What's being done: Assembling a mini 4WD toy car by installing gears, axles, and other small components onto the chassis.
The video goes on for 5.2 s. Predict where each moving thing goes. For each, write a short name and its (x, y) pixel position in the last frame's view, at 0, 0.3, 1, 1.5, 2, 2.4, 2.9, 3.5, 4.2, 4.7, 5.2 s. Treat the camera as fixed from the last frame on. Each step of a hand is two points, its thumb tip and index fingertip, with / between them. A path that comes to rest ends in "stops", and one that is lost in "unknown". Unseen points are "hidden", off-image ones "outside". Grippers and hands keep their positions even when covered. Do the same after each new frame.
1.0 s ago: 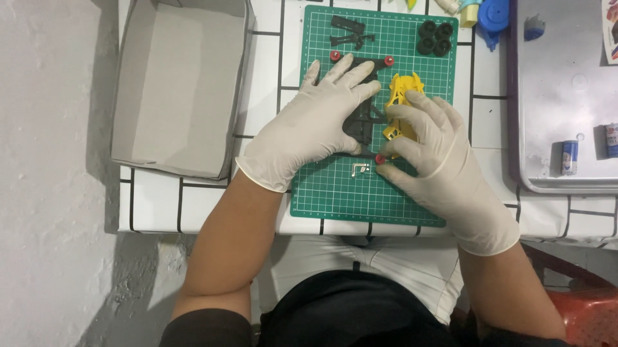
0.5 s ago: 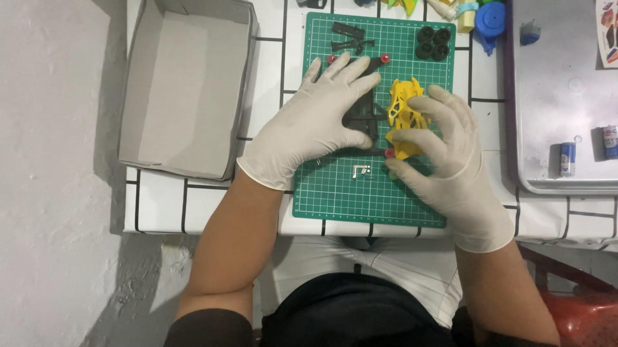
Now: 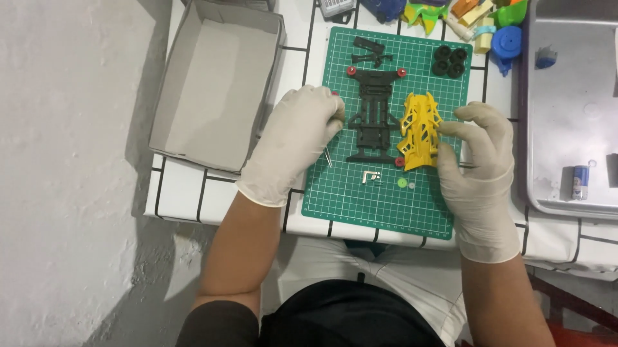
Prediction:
black toy car chassis: (375, 116) (375, 116) (375, 116) (375, 116) (375, 116) (375, 96) stops
tiny metal screw: hidden hidden (349, 120) (417, 151) (416, 150) (418, 152) (400, 150) (392, 154) (390, 155) (389, 156) hidden
left hand: (335, 122)/(334, 131) (330, 134)/(337, 135) (342, 118)/(348, 121) (419, 148)/(414, 152) (417, 151)/(411, 156) (395, 163)/(403, 130) (375, 167)/(389, 143) (372, 159)/(385, 145) (375, 159)/(391, 143) (377, 157)/(388, 142) (376, 159)/(385, 143)
right hand: (451, 141)/(446, 129) (449, 142)/(443, 129) (437, 145)/(433, 135) (409, 154)/(418, 149) (408, 150)/(417, 150) (416, 148)/(423, 152) (397, 158)/(398, 151) (395, 155)/(398, 156) (390, 152)/(396, 157) (387, 151)/(394, 158) (390, 152)/(400, 158)

